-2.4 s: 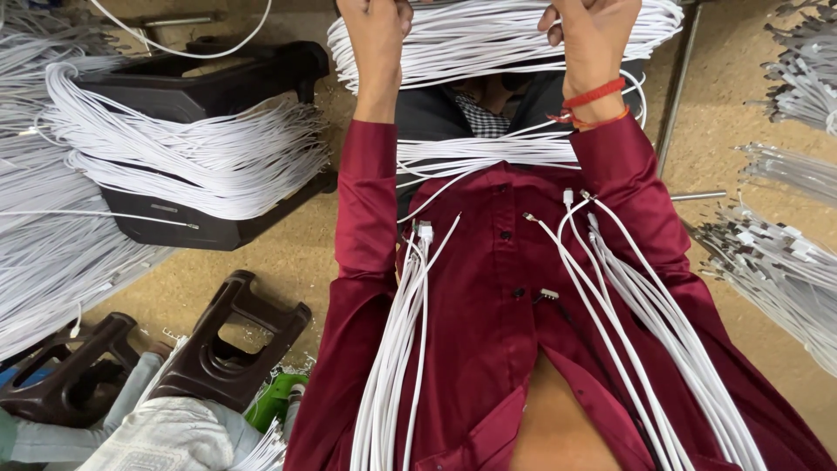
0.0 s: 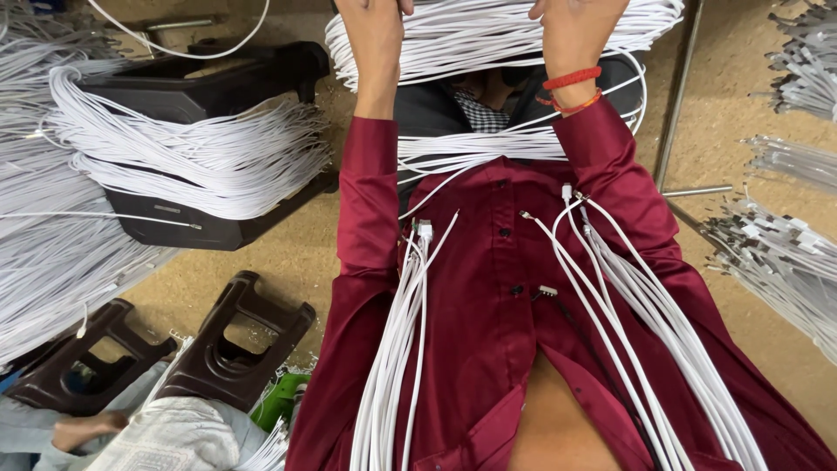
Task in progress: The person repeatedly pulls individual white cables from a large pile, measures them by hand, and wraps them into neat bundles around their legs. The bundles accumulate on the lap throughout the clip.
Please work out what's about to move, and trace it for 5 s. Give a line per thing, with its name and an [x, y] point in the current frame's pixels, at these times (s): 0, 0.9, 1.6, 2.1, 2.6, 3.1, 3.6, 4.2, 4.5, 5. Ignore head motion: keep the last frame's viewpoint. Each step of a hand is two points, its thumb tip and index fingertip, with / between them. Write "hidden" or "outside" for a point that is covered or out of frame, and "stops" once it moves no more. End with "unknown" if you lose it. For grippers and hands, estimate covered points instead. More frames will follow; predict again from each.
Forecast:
white cable: [549, 124] [564, 136] [483, 22] hidden hidden hidden hidden hidden hidden hidden
white cable: hidden hidden hidden hidden [495, 135] [474, 132] [458, 147] [461, 140] [478, 138] [481, 137]
left hand: outside/[400, 11] outside/[389, 2] [134, 94]/[148, 64] [286, 102]/[289, 99] [429, 97]/[430, 77] [441, 128]/[440, 119] [439, 162]/[439, 160] [351, 147]/[369, 144] [301, 152]/[318, 149] [200, 177]/[211, 164]
right hand: outside/[546, 5] outside unknown

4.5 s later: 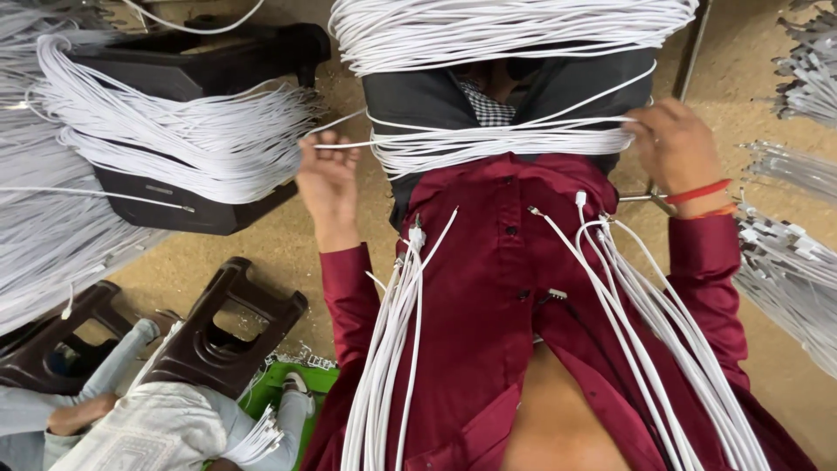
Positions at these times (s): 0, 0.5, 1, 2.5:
white cable: [484, 132] [486, 131] [497, 141] [498, 65]
left hand: [303, 141]/[321, 138] [199, 163]/[211, 149] [188, 130]/[201, 108] outside
right hand: [629, 130]/[633, 127] [761, 112]/[759, 104] [785, 128]/[776, 126] [587, 51]/[581, 51]

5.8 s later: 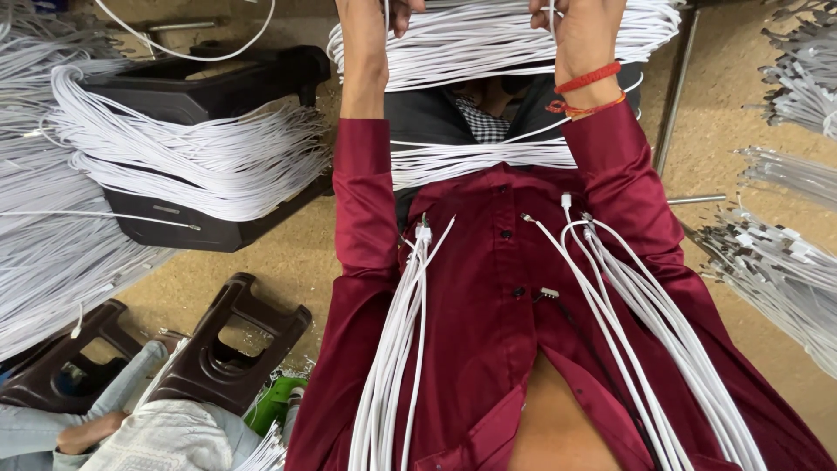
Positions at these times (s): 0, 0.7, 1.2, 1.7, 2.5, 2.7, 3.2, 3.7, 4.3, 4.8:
white cable: [471, 72] [485, 65] [495, 57] [506, 34] hidden hidden hidden hidden hidden hidden
white cable: hidden hidden hidden hidden [499, 150] [487, 148] [466, 138] [492, 119] [480, 137] [526, 69]
left hand: outside outside/[405, 1] [22, 119]/[52, 90] [223, 116]/[242, 108] [394, 100]/[372, 78] [403, 111]/[391, 91] [333, 140]/[351, 133] [216, 173]/[235, 164] [189, 150]/[199, 124] [333, 52]/[359, 39]
right hand: outside outside/[606, 4] unknown

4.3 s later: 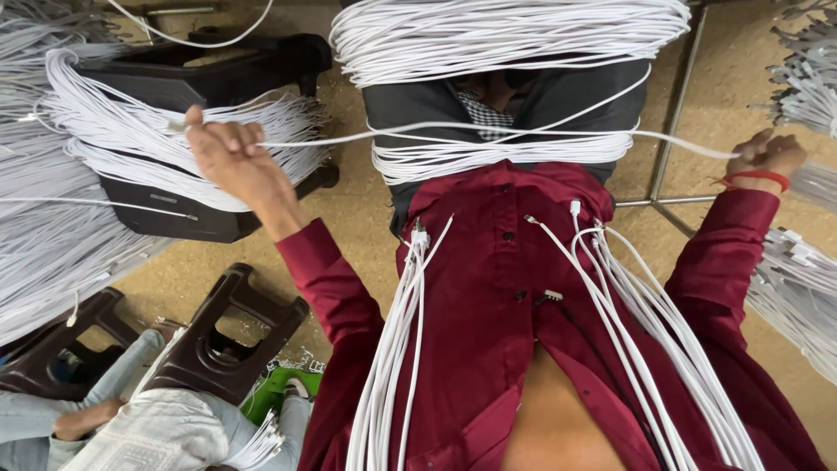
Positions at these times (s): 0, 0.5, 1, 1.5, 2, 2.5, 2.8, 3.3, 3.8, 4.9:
white cable: [484, 128] [533, 58] [521, 91] [518, 89] [504, 90] [488, 82] stops
left hand: [188, 133]/[199, 106] [338, 34]/[364, 21] outside outside/[394, 4] outside outside outside outside outside outside
right hand: [799, 129]/[784, 140] [790, 87]/[786, 76] [688, 31]/[680, 30] [600, 44]/[588, 45] [581, 23]/[572, 25] outside outside outside unknown

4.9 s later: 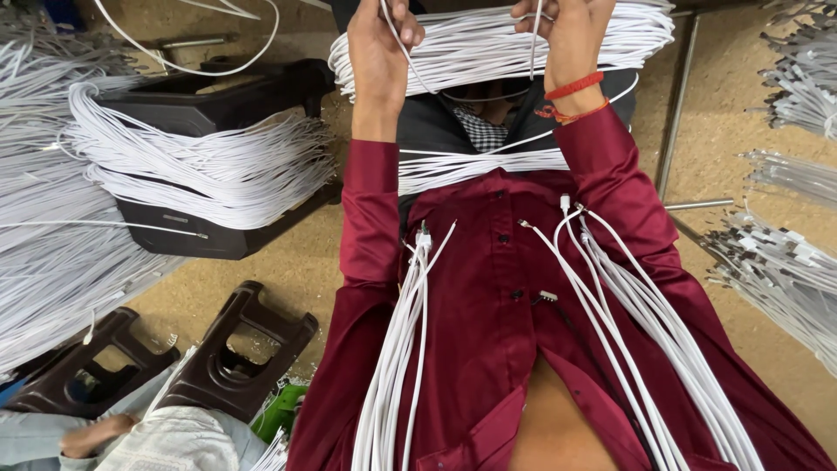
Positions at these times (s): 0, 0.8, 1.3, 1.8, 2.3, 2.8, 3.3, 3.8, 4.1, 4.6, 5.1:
white cable: [481, 99] [482, 97] [483, 107] [496, 47] hidden hidden hidden hidden hidden hidden hidden
white cable: hidden hidden hidden hidden [513, 149] [498, 119] [482, 143] [492, 148] [495, 154] [504, 155] [520, 108]
left hand: outside/[388, 12] outside/[400, 15] [79, 83]/[109, 57] [227, 116]/[242, 127] [425, 111]/[415, 97] [463, 159]/[461, 155] [382, 152]/[404, 140] [291, 188]/[310, 183] [250, 182]/[267, 178] [222, 172]/[233, 150] [338, 75]/[363, 71]
right hand: outside outside/[543, 13] unknown

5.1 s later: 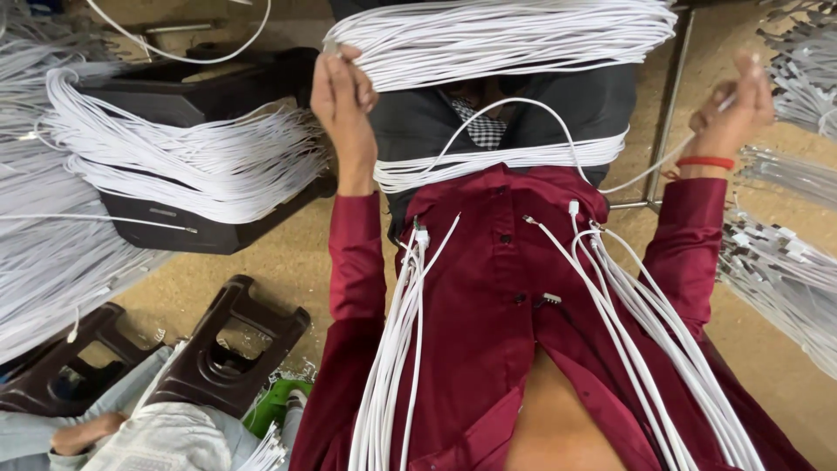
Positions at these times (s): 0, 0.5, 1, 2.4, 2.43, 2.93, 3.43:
white cable: [513, 99] [512, 97] [509, 103] [506, 156] stops
left hand: [329, 60]/[354, 57] [358, 24]/[380, 24] outside/[399, 1] outside/[396, 20] outside/[396, 20] outside/[401, 18] outside/[402, 15]
right hand: [760, 69]/[737, 60] [650, 31]/[629, 34] [603, 35]/[599, 27] [564, 7]/[548, 20] [564, 2]/[547, 17] outside outside

